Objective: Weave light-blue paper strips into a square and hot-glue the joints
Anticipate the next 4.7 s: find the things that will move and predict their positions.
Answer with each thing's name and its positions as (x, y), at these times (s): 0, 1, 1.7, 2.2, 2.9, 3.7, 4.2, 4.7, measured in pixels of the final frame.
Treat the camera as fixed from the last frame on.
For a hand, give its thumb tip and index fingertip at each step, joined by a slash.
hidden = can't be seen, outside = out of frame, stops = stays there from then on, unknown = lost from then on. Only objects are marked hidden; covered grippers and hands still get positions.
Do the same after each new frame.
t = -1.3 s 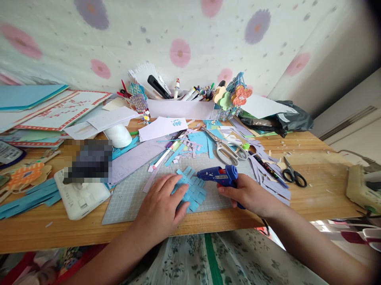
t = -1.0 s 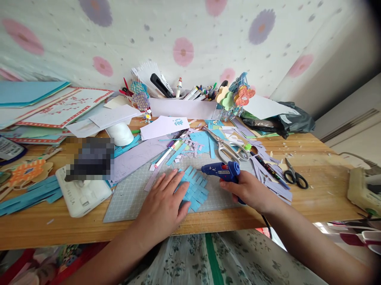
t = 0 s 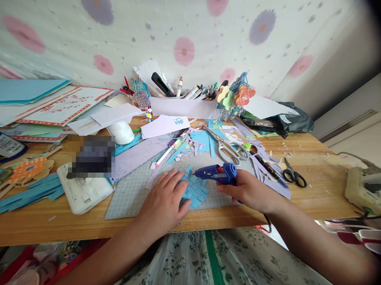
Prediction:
blue hot glue gun: (220, 173) (223, 177) (225, 177) (219, 177) (215, 175) (235, 167) (226, 162) (245, 167)
left hand: (187, 198)/(188, 185) (186, 197)/(186, 186) (184, 198)/(185, 187) (184, 198)/(185, 187) (186, 198)/(188, 181) (185, 197)/(190, 181) (179, 185)/(181, 169) (178, 176)/(186, 173)
right hand: (217, 187)/(214, 186) (218, 192)/(218, 193) (222, 189)/(222, 189) (217, 190)/(211, 185) (213, 186)/(213, 188) (228, 181)/(230, 181) (220, 173)/(222, 175) (240, 179)/(237, 182)

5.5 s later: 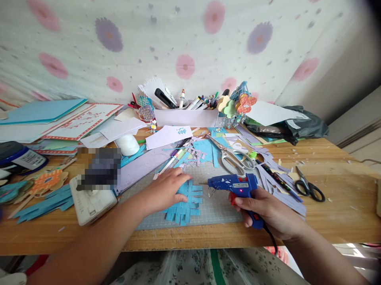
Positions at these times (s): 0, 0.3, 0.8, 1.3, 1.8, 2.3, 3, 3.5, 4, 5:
blue hot glue gun: (238, 185) (228, 185) (217, 183) (216, 185) (239, 180) (239, 184) (242, 187) (227, 183) (215, 183) (211, 185)
left hand: (185, 197)/(192, 181) (184, 198)/(186, 189) (184, 198)/(184, 193) (183, 197)/(188, 188) (183, 198)/(192, 191) (184, 199)/(191, 193) (189, 204)/(191, 189) (179, 193)/(180, 173) (181, 198)/(180, 186) (181, 199)/(174, 192)
right hand: (233, 199)/(234, 203) (223, 198)/(227, 201) (215, 197)/(216, 197) (216, 197)/(213, 195) (232, 193)/(236, 195) (232, 197)/(238, 201) (235, 201)/(238, 204) (221, 199)/(223, 196) (210, 197)/(213, 199) (209, 198)/(210, 197)

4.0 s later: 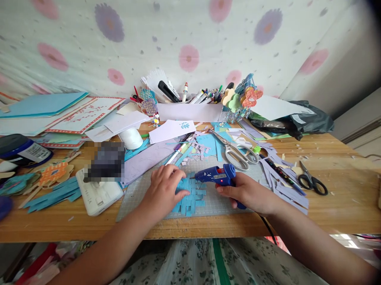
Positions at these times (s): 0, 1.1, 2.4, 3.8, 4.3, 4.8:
blue hot glue gun: (220, 176) (216, 178) (214, 179) (228, 189) (233, 196) (253, 203)
left hand: (185, 191)/(185, 179) (185, 192)/(179, 185) (181, 196)/(178, 173) (172, 199)/(175, 208) (166, 198)/(178, 193) (168, 199)/(177, 200)
right hand: (216, 190)/(218, 191) (214, 190)/(215, 190) (209, 191)/(215, 192) (228, 206)/(229, 201) (232, 212)/(232, 211) (247, 225)/(242, 212)

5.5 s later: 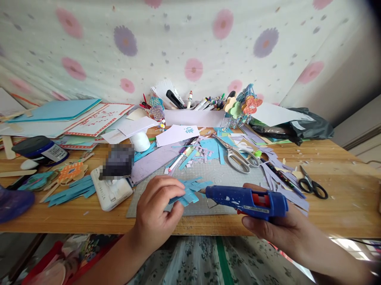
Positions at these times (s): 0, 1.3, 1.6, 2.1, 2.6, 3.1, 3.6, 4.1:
blue hot glue gun: (250, 202) (270, 191) (242, 181) (234, 176) (242, 174) (242, 176) (269, 183) (257, 202)
woven light-blue paper square: (188, 191) (192, 196) (201, 205) (205, 207) (202, 191) (204, 194) (193, 182) (190, 177)
left hand: (174, 196)/(185, 197) (185, 190)/(177, 167) (197, 189)/(180, 163) (198, 186)/(186, 161) (192, 179)/(184, 166) (203, 188)/(201, 191) (186, 183)/(195, 179) (176, 179)/(190, 174)
right hand: (244, 219)/(240, 216) (247, 203)/(249, 195) (220, 196)/(226, 185) (219, 188)/(222, 183) (223, 183)/(229, 177) (223, 186)/(229, 176) (242, 191)/(244, 180) (240, 214)/(236, 212)

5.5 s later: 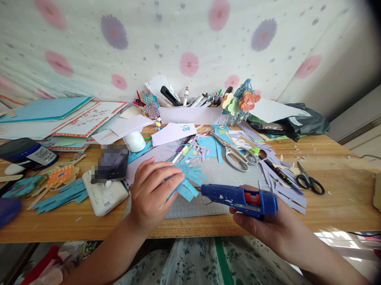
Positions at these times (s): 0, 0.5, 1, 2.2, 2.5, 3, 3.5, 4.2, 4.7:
blue hot glue gun: (241, 200) (256, 175) (247, 175) (264, 209) (260, 177) (240, 182) (263, 209) (245, 211) (243, 208)
woven light-blue paper square: (186, 180) (199, 191) (200, 192) (185, 181) (190, 185) (203, 194) (189, 179) (191, 181) (190, 182)
left hand: (173, 180)/(187, 179) (191, 191)/(198, 190) (195, 190)/(202, 190) (180, 181)/(184, 180) (189, 180)/(187, 172) (193, 197)/(193, 167) (180, 180)/(191, 177) (180, 182)/(194, 180) (176, 182)/(192, 179)
right hand: (236, 219)/(233, 210) (229, 185)/(227, 173) (223, 189)/(220, 182) (242, 221)/(235, 211) (238, 187)/(235, 178) (223, 190)/(227, 183) (239, 214)/(235, 208) (234, 221)/(240, 225) (233, 221)/(244, 225)

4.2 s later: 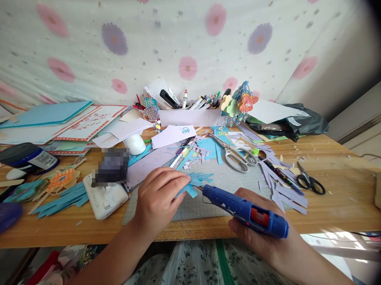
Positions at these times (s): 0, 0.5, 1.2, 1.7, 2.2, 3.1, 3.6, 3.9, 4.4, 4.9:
blue hot glue gun: (245, 211) (243, 208) (260, 206) (248, 203) (242, 210) (254, 187) (254, 197) (249, 206) (251, 211) (253, 195)
woven light-blue paper square: (190, 183) (189, 184) (186, 182) (189, 183) (187, 182) (204, 197) (202, 198) (204, 203) (206, 203) (205, 199)
left hand: (180, 183)/(193, 181) (176, 184)/(192, 181) (174, 182)/(187, 180) (178, 185)/(191, 183) (177, 184)/(189, 183) (199, 195)/(204, 195) (202, 205)/(202, 179) (209, 199)/(214, 202) (209, 203)/(214, 187) (203, 199)/(207, 195)
right hand: (234, 222)/(240, 226) (233, 222)/(244, 226) (245, 222)/(242, 213) (240, 217)/(247, 219) (245, 227)/(250, 230) (225, 195)/(229, 187) (228, 197)/(232, 187) (230, 202)/(229, 194) (228, 205)/(230, 196) (229, 197)/(231, 190)

